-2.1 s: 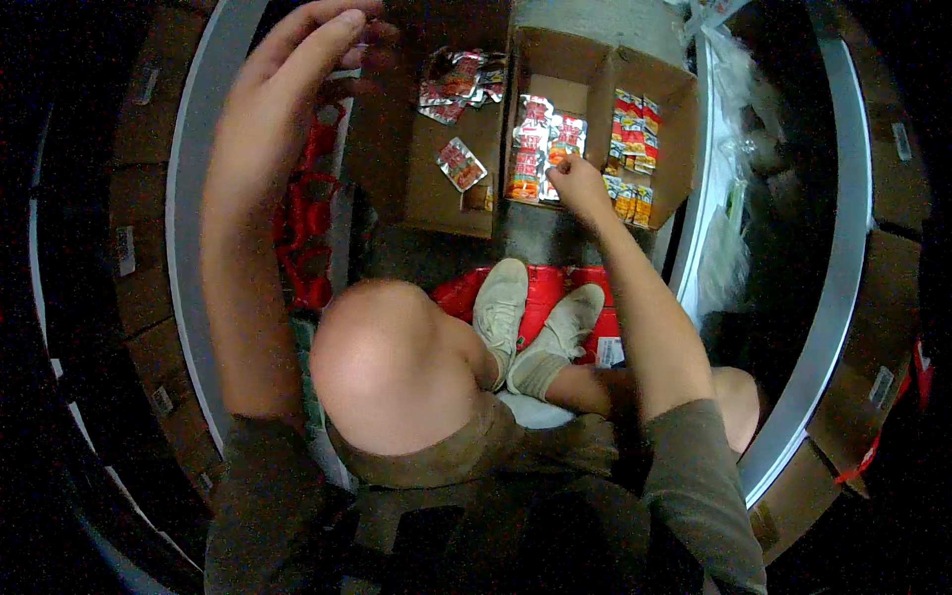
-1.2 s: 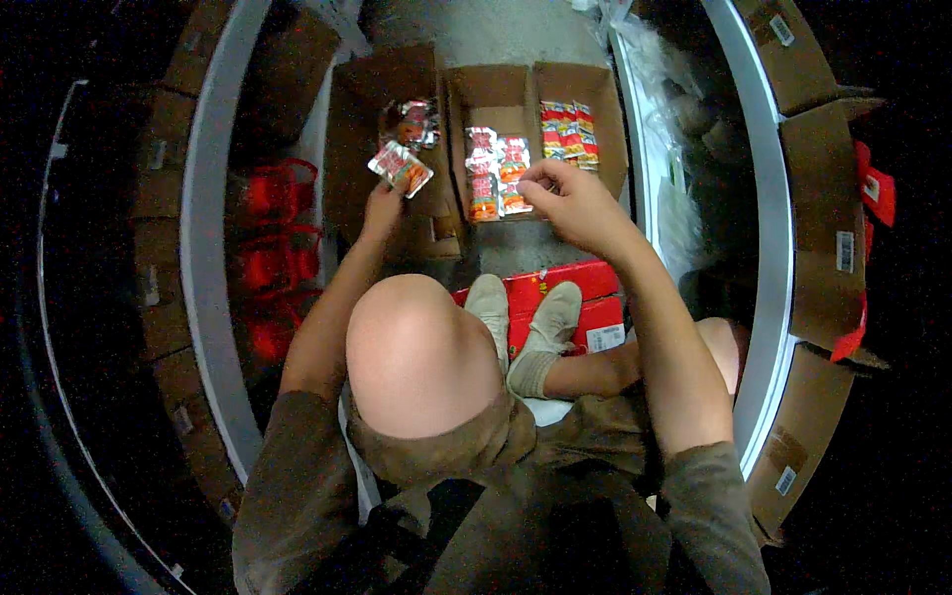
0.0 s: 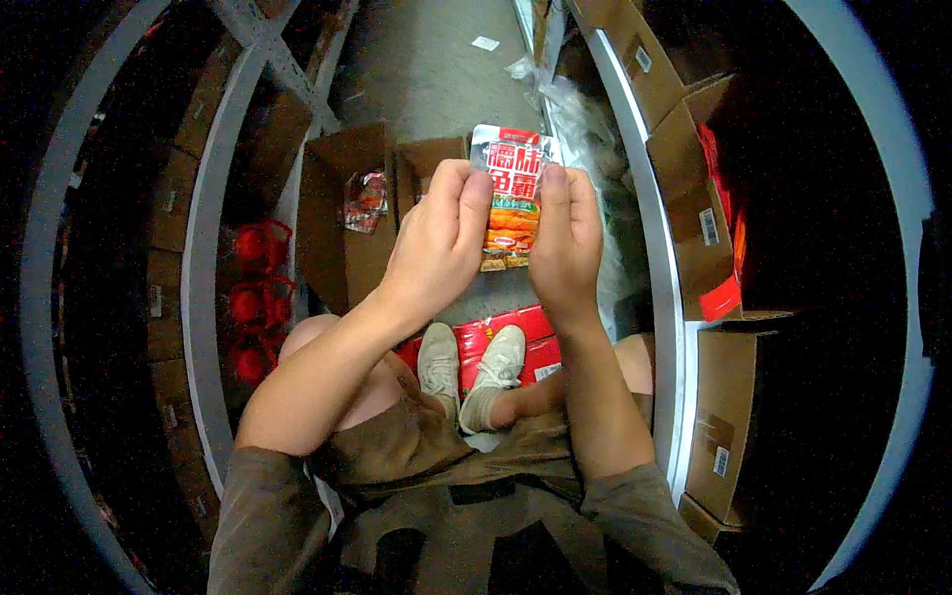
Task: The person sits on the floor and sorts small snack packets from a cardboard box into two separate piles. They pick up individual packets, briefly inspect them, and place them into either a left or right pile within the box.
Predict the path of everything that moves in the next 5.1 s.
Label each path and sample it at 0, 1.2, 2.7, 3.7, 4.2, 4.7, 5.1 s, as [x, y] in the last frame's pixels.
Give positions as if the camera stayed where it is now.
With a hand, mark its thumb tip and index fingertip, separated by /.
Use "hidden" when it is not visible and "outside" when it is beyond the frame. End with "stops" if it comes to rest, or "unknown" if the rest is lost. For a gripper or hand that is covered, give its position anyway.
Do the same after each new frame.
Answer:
red and silver snack packet: [512, 190] [504, 192] [509, 176] [448, 238] [432, 255] stops
left hand: [483, 177]/[477, 184] [489, 184]/[499, 177] [483, 168]/[471, 178] [450, 231]/[445, 230] [450, 105]/[448, 122] [380, 212]/[374, 207] [380, 214]/[372, 216]
right hand: [558, 172]/[530, 182] [541, 176]/[520, 181] [522, 188]/[516, 187] [501, 199]/[500, 200] [500, 208]/[495, 206] [493, 216]/[491, 216] [487, 218]/[486, 218]

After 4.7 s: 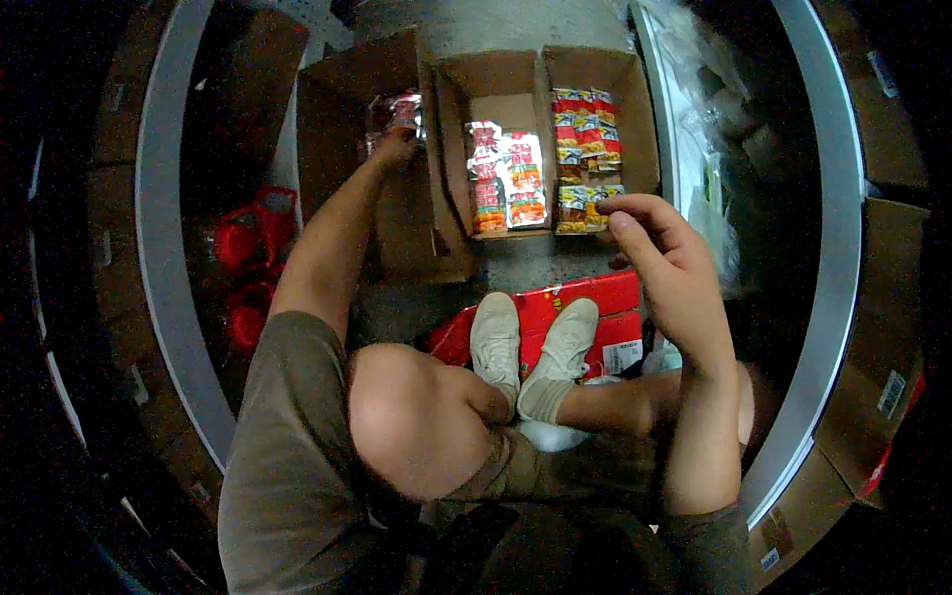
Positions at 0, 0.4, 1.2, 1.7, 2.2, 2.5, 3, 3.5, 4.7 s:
red and silver snack packet: hidden [414, 117] [778, 270] [747, 316] [746, 295] [719, 269] [561, 322] [697, 269] [652, 189]
left hand: [426, 135]/[417, 127] [426, 143]/[416, 143] [754, 277]/[700, 239] [758, 210]/[724, 228] [747, 185]/[697, 172] [728, 223]/[687, 176] [671, 211]/[654, 257] [730, 183]/[724, 139] [642, 118]/[610, 100]
right hand: [620, 223]/[611, 211] [609, 223]/[601, 210] [817, 283]/[800, 234] [804, 313]/[777, 279] [800, 293]/[778, 254] [769, 271]/[744, 241] [830, 354]/[756, 298] [817, 334]/[775, 276] [696, 243]/[666, 244]

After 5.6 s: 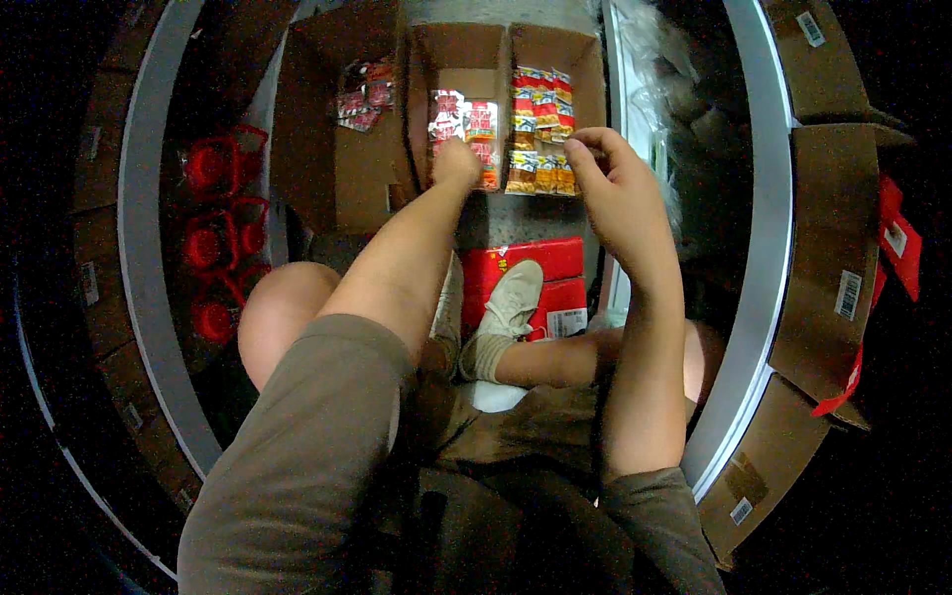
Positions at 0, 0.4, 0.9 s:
red and silver snack packet: [467, 150] [446, 162] [446, 162]
left hand: [471, 153]/[460, 149] [526, 47]/[511, 55] [388, 83]/[389, 83]
right hand: [574, 147]/[576, 144] [563, 152]/[569, 148] [559, 150]/[556, 147]

